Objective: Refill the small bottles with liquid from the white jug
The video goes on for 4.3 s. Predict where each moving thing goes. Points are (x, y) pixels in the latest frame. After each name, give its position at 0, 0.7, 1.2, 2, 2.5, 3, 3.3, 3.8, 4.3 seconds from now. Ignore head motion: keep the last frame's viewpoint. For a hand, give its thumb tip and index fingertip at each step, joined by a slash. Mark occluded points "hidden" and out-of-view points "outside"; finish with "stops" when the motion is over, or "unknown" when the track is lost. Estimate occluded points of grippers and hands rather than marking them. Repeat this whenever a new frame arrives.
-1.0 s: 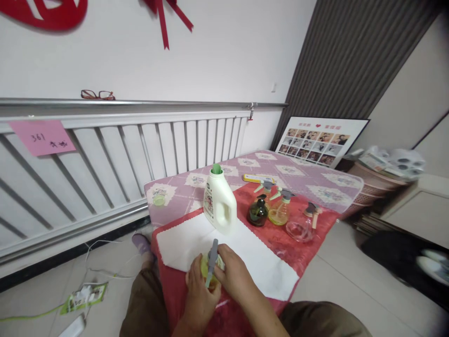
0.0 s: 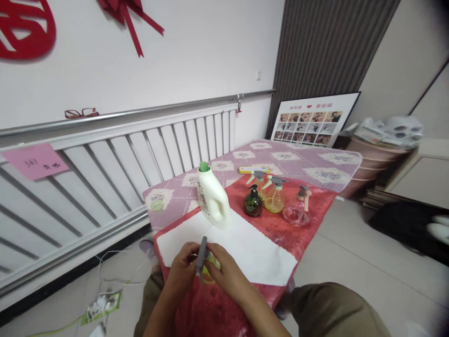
yellow translucent bottle: (209, 270) (206, 267) (201, 267) (203, 266) (202, 265) (202, 268) (202, 267) (201, 264) (205, 263)
left hand: (202, 259)/(206, 248) (203, 271)/(202, 250) (210, 271)/(208, 257) (209, 270)/(202, 252) (210, 271)/(206, 257) (210, 271)/(204, 254) (206, 276)/(196, 257) (208, 260)/(202, 252) (207, 261)/(207, 249)
right hand: (208, 262)/(200, 244) (204, 261)/(201, 253) (204, 258)/(201, 250) (203, 259)/(205, 249) (203, 259)/(203, 251) (203, 259)/(202, 253) (202, 258)/(204, 253) (202, 258)/(208, 254) (211, 265)/(202, 245)

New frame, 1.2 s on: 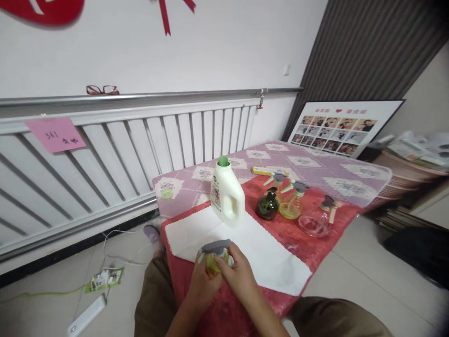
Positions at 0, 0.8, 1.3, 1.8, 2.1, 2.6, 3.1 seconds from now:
left hand: (221, 269)/(219, 255) (219, 268)/(213, 249) (220, 269)/(217, 254) (221, 269)/(215, 251) (218, 274)/(207, 253) (223, 259)/(216, 249) (221, 260)/(221, 247)
right hand: (218, 256)/(215, 247) (215, 256)/(218, 247) (216, 256)/(216, 248) (216, 256)/(216, 250) (215, 256)/(218, 251) (215, 256)/(222, 252) (225, 264)/(218, 243)

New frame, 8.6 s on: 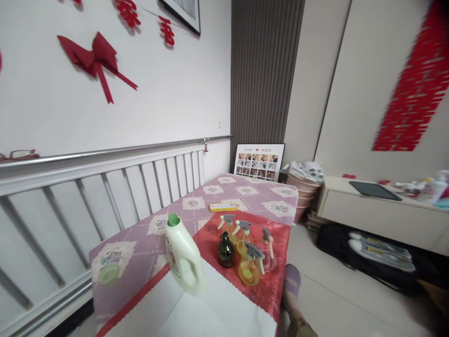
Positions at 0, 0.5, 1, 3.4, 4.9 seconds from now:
yellow translucent bottle: (249, 271) (249, 271) (249, 271) outside outside
grey and green trigger spray head: (255, 253) (255, 253) (255, 253) (181, 330) (181, 315)

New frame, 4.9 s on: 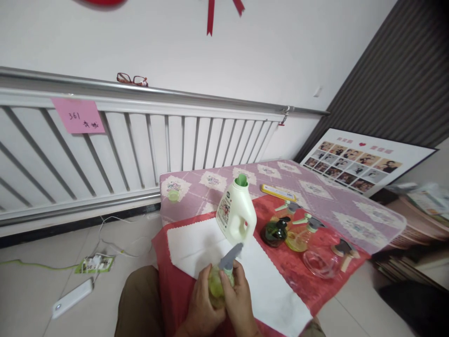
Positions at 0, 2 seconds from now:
grey and green trigger spray head: (230, 258) (184, 229)
right hand: (221, 270)/(224, 262) (248, 220)/(253, 214)

